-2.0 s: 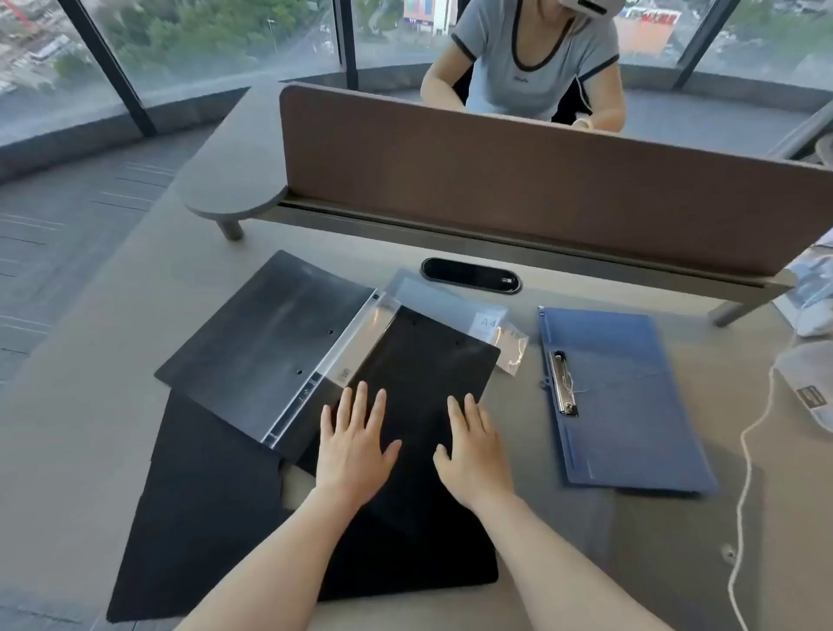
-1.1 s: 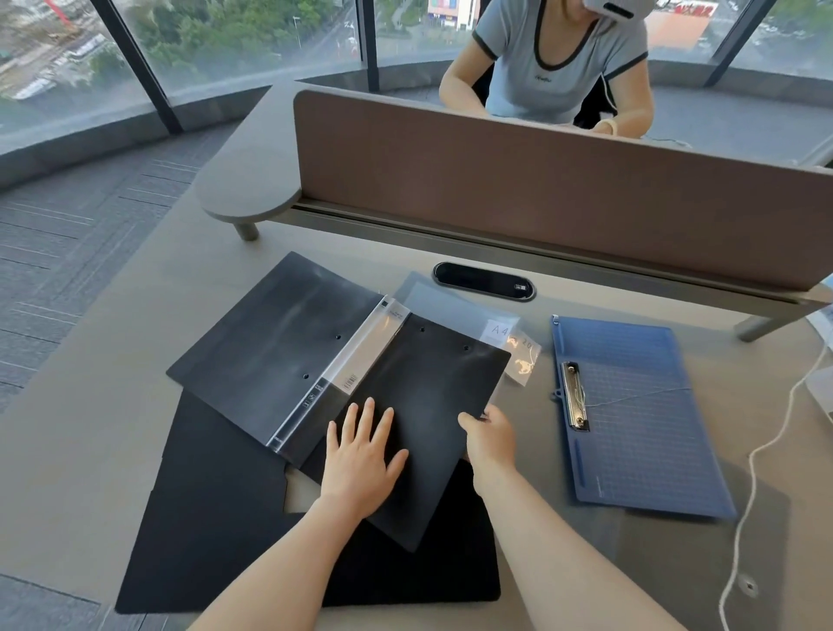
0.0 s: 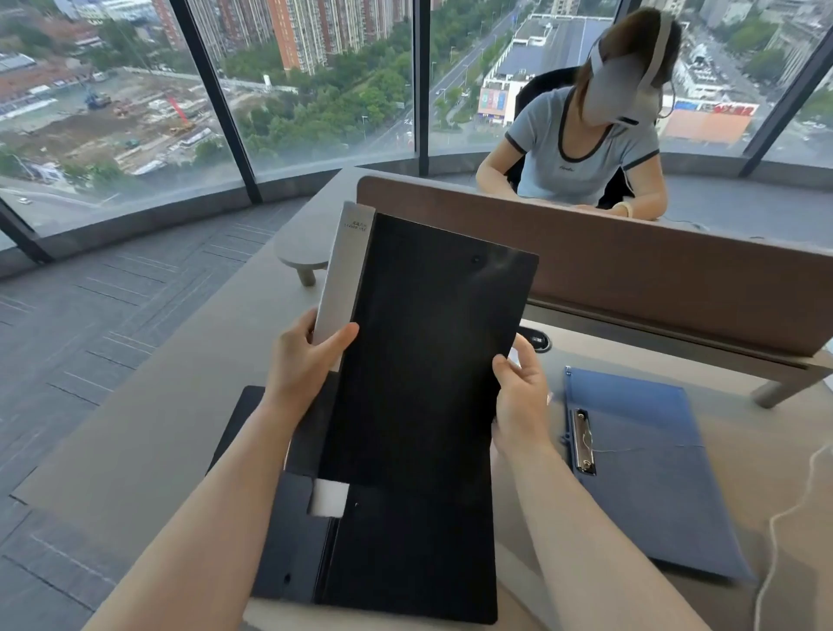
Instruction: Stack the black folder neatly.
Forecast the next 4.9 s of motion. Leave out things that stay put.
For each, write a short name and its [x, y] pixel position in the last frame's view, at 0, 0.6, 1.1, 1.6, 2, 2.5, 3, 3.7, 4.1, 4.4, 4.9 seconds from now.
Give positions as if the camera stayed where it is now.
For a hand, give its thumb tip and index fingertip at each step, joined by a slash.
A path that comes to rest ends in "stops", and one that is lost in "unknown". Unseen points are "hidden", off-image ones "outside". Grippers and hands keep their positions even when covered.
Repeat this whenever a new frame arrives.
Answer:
black folder with white spine label: [416, 358] [416, 391] [467, 487] [514, 520] [531, 530] [519, 514] stops
black folder with cutout: [345, 533] [345, 533] [345, 533] [345, 533] [345, 533] [345, 533] [345, 533] [322, 441] [305, 410] [272, 390] [172, 360]
left hand: [353, 326]/[346, 320] [364, 356]/[366, 356] [418, 444]/[411, 446] [456, 485]/[449, 479] [470, 491]/[455, 464] [398, 468]/[383, 446] [380, 459]/[350, 433] [360, 444]/[335, 426] [346, 401]/[302, 377] [326, 374]/[283, 344] [293, 334]/[284, 326]
right hand: [496, 361]/[492, 331] [491, 366]/[493, 341] [526, 461]/[530, 433] [579, 491]/[581, 476] [582, 495]/[603, 493] [490, 439]/[495, 413] [413, 429]/[417, 392] [402, 402]/[411, 394] [387, 360]/[391, 356] [368, 331]/[370, 328] [360, 290]/[372, 264]

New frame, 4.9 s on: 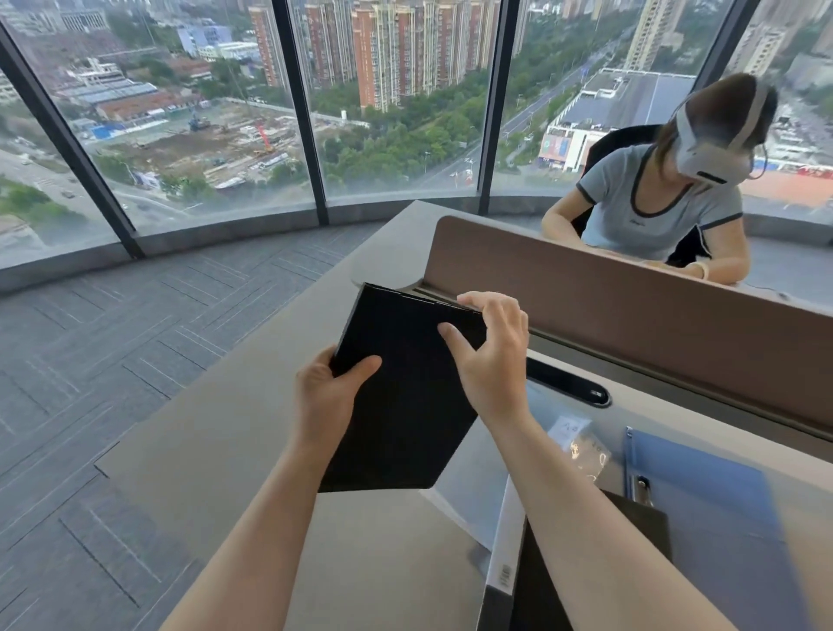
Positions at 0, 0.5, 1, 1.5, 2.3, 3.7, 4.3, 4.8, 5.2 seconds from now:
black folder with cutout: [401, 388] [500, 460] [580, 580] [584, 606] [588, 592] [711, 560] [705, 556] [626, 517] [487, 505]
left hand: [376, 358]/[371, 349] [446, 378]/[445, 382] [513, 499]/[506, 479] [517, 518]/[501, 492] [539, 505]/[512, 501] [655, 492]/[650, 488] [646, 480]/[629, 467] [576, 447]/[565, 437] [439, 448]/[429, 437]
right hand: [443, 325]/[458, 302] [581, 413]/[580, 398] [658, 547]/[652, 544] [661, 566]/[669, 568] [673, 556]/[676, 557] [777, 540]/[788, 545] [784, 539]/[775, 540] [722, 501]/[714, 494] [572, 482]/[566, 466]

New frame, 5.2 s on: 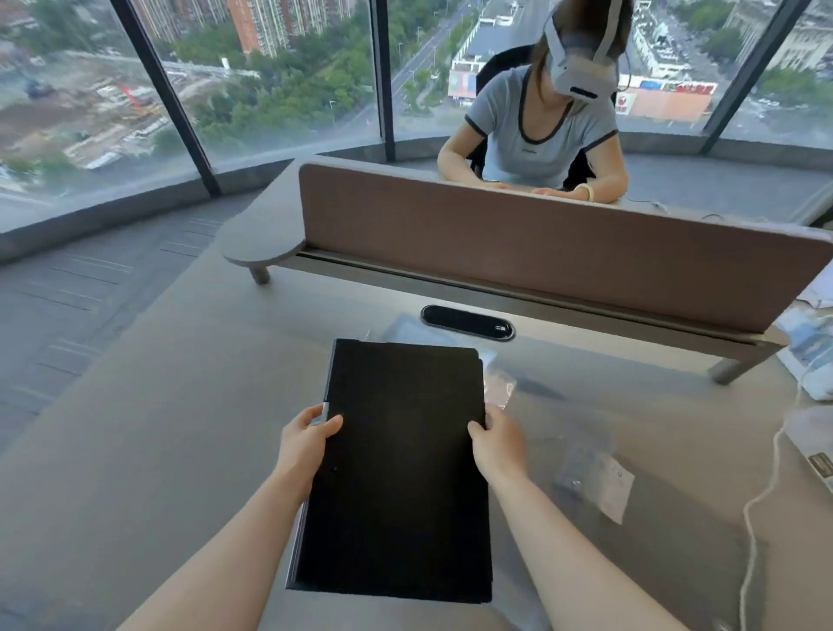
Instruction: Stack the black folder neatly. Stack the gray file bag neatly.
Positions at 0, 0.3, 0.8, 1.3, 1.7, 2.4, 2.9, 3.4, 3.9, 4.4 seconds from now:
black folder with cutout: [400, 462] [332, 492] [278, 519] [279, 520] [284, 523] [259, 500] stops
translucent gray file bag: [475, 364] [475, 364] [475, 364] [475, 364] [475, 364] [475, 364] [475, 364] [428, 385] [444, 375] [469, 415]
left hand: [338, 420]/[330, 410] [266, 455]/[262, 443] [208, 474]/[201, 460] [210, 478]/[213, 460] [216, 460]/[194, 439] [439, 421]/[432, 396] [477, 422]/[461, 387] [484, 411]/[467, 377] [490, 399]/[458, 353] [467, 380]/[453, 393]
right hand: [474, 422]/[469, 407] [404, 450]/[399, 435] [347, 484]/[349, 465] [335, 488]/[351, 479] [352, 473]/[362, 473] [491, 411]/[495, 384] [497, 372]/[509, 350] [495, 343]/[493, 335] [500, 316]/[495, 304] [488, 306]/[489, 287]

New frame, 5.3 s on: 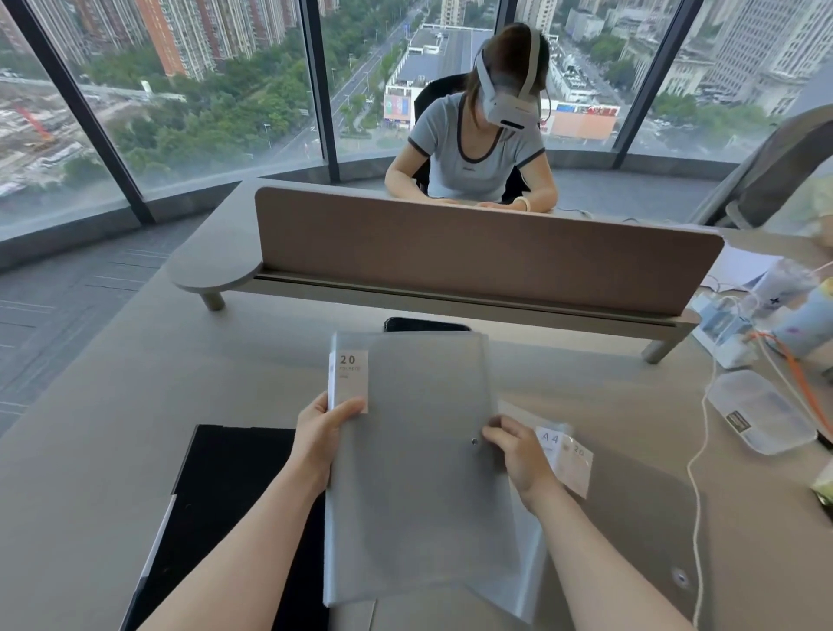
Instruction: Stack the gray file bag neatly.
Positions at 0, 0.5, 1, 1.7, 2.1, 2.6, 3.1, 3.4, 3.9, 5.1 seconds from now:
translucent gray file bag: [416, 462] [399, 520] [393, 529] [396, 527] [396, 527] [396, 527] [396, 527] [396, 527] [393, 527] [304, 530]
left hand: [367, 408]/[366, 399] [353, 467]/[349, 462] [352, 480]/[331, 456] [423, 515]/[419, 466] [423, 516]/[419, 468] [427, 515]/[418, 469] [423, 518]/[418, 468] [424, 518]/[419, 468] [361, 499]/[318, 457] [250, 483]/[230, 490]
right hand: [481, 434]/[479, 437] [464, 488]/[464, 501] [459, 496]/[470, 512] [487, 534]/[492, 544] [457, 487]/[462, 493] [445, 520]/[445, 524] [456, 485]/[461, 498] [444, 481]/[451, 489] [475, 494]/[473, 502] [388, 514]/[386, 515]

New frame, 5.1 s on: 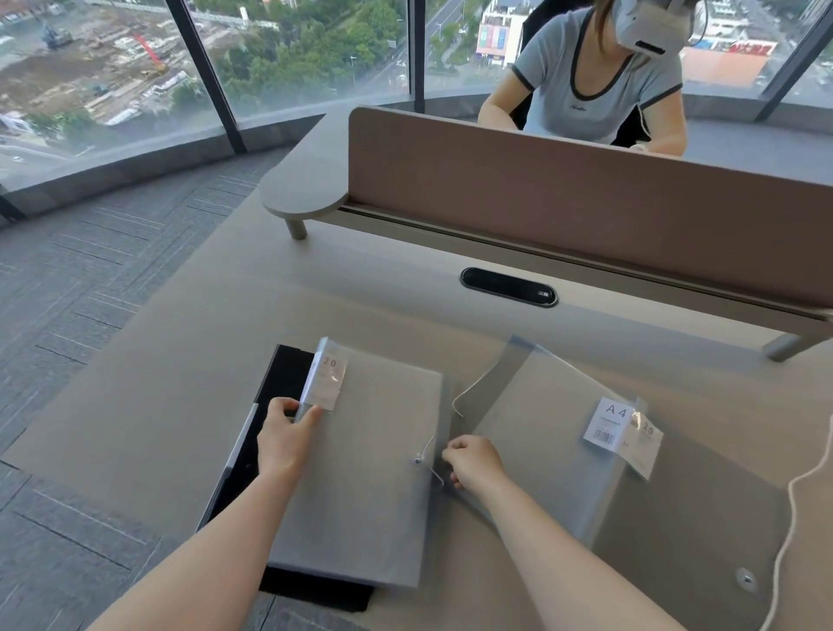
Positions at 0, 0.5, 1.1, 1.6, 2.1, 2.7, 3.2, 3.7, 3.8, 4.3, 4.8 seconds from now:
translucent gray file bag: [364, 458] [351, 455] [348, 442] stops
translucent gray file bag: [553, 449] [553, 449] [553, 449] [553, 449] [575, 428] [616, 423] [665, 411] [620, 387] [615, 392] [549, 432] [526, 468]
left hand: [321, 406]/[303, 408] [312, 405]/[288, 408] [473, 397]/[466, 383] [561, 425]/[556, 395] [564, 434]/[557, 404] [643, 428]/[610, 370] [634, 373]/[645, 338] [568, 312]/[585, 307] [556, 310]/[566, 304] [484, 350]/[490, 346] [479, 419]/[474, 401]
right hand: [446, 461]/[445, 461] [440, 460]/[435, 464] [582, 421]/[581, 401] [635, 412]/[644, 396] [630, 407]/[636, 400] [644, 365]/[655, 360] [645, 304]/[672, 292] [651, 329]/[679, 302] [656, 344]/[682, 321] [619, 426]/[607, 424] [592, 473]/[594, 489]

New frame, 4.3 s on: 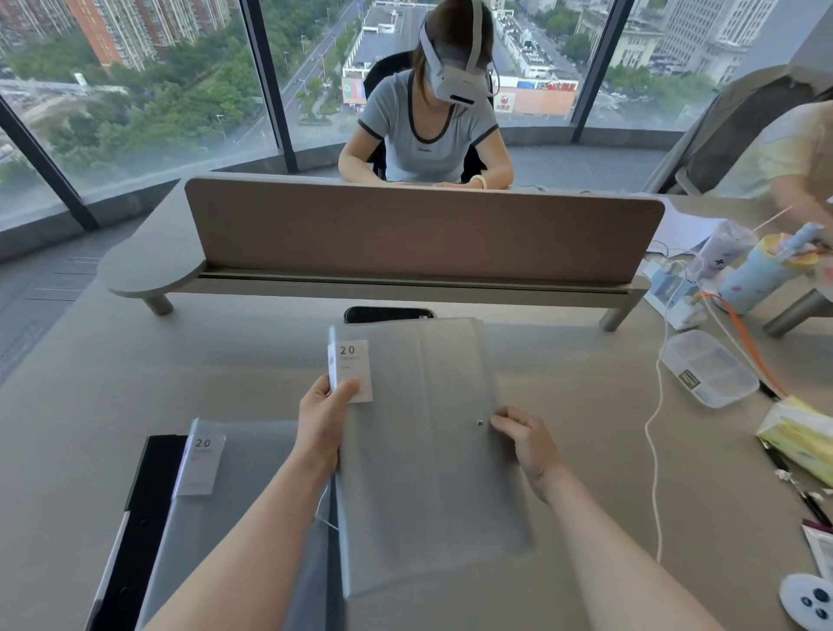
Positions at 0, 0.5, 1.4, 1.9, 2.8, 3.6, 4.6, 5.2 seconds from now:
translucent gray file bag: [423, 449] [427, 489] [427, 497] [427, 497] [427, 497] [427, 497] [427, 492] [356, 482]
left hand: [359, 387]/[364, 382] [378, 453]/[371, 436] [419, 493]/[414, 442] [419, 493]/[415, 441] [418, 494]/[416, 441] [418, 493]/[411, 440] [382, 466]/[364, 469] [297, 455]/[284, 455]
right hand: [489, 423]/[482, 424] [489, 471]/[492, 486] [499, 490]/[514, 502] [498, 473]/[497, 482] [490, 485]/[496, 506] [480, 457]/[486, 467] [507, 482]/[500, 489] [424, 458]/[425, 472]

